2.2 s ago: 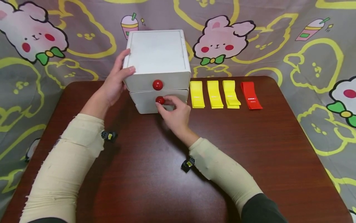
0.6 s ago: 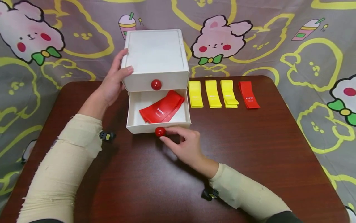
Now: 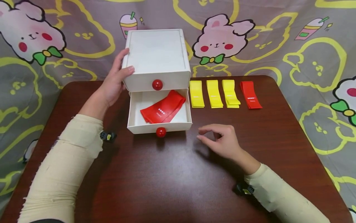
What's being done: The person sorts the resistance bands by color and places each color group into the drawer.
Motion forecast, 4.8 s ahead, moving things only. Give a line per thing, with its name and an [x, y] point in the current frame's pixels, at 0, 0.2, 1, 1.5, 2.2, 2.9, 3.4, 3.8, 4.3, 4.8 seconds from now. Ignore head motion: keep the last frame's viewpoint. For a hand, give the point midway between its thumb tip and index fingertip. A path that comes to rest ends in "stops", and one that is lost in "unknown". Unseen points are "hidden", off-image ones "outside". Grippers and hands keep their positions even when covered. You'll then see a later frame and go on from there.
red resistance band: [251, 95] [251, 95] [251, 95] [251, 95] [251, 95] [251, 96] [254, 97] [258, 98] [265, 90] [221, 86]
right hand: [199, 135] [211, 125] [244, 82] [248, 80] [251, 81] [251, 84] [259, 87] [270, 89] [279, 84] [239, 76]

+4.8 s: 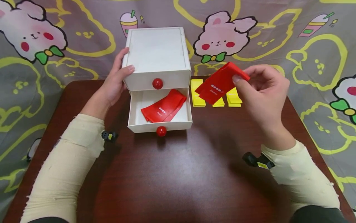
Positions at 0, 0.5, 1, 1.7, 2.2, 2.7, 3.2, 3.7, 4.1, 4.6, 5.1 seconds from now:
white middle drawer with red knob: [160, 125] [160, 125] [160, 125] [160, 125] [160, 125] [160, 125] [160, 125] [160, 113] [160, 103] [159, 97] [159, 97]
red resistance band: [220, 83] [163, 102] [163, 105] [170, 108] [170, 106] [170, 106] [170, 106] [170, 106] [170, 106] hidden hidden
right hand: [240, 74] [172, 91] [166, 96] [180, 107] [177, 128] [164, 133] [161, 132] [161, 120] [160, 108] [160, 99] [162, 103]

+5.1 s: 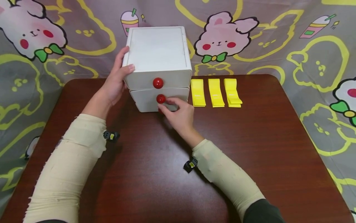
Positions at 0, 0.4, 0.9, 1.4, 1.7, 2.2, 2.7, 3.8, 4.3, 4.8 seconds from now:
white bottom drawer with red knob: [155, 108] [155, 108] [160, 107] [160, 108] [160, 112] [161, 120] [161, 125] stops
right hand: [162, 102] [162, 109] [161, 109] [161, 111] [161, 117] [162, 132] [162, 146] [175, 145] [197, 105] [198, 75]

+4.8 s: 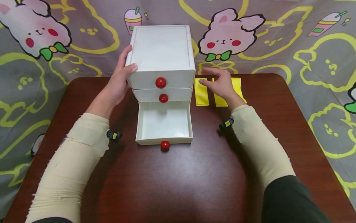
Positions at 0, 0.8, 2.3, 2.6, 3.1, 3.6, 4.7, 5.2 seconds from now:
yellow resistance band: [201, 93] [201, 92] [209, 91] [216, 88] [210, 97] [175, 113] [162, 125] [168, 125]
right hand: [202, 74] [203, 80] [220, 81] [226, 81] [226, 90] [185, 107] [167, 118] [179, 113]

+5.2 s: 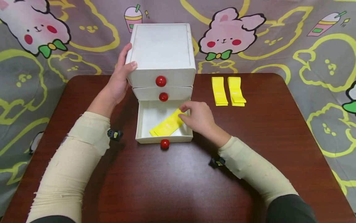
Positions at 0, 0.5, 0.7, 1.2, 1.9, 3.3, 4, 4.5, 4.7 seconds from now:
yellow resistance band: [220, 91] [220, 91] [220, 91] [220, 91] [220, 92] [220, 92] [220, 90] [209, 97] [198, 101]
right hand: [180, 112] [204, 91] [214, 82] [218, 75] [219, 77] [222, 80] [229, 79] [225, 88] [214, 91]

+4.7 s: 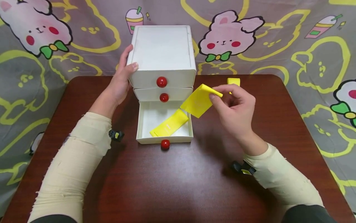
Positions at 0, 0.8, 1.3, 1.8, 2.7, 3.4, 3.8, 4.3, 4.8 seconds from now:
yellow resistance band: [199, 101] [157, 123] [165, 122] [170, 122] [173, 122] stops
yellow resistance band: [234, 82] [234, 82] [234, 82] [234, 82] [234, 82] [234, 82] [234, 82] [234, 82] [237, 92]
right hand: [214, 92] [162, 116] [169, 113] [179, 113] [212, 111] [232, 85] [234, 75] [236, 76] [237, 79]

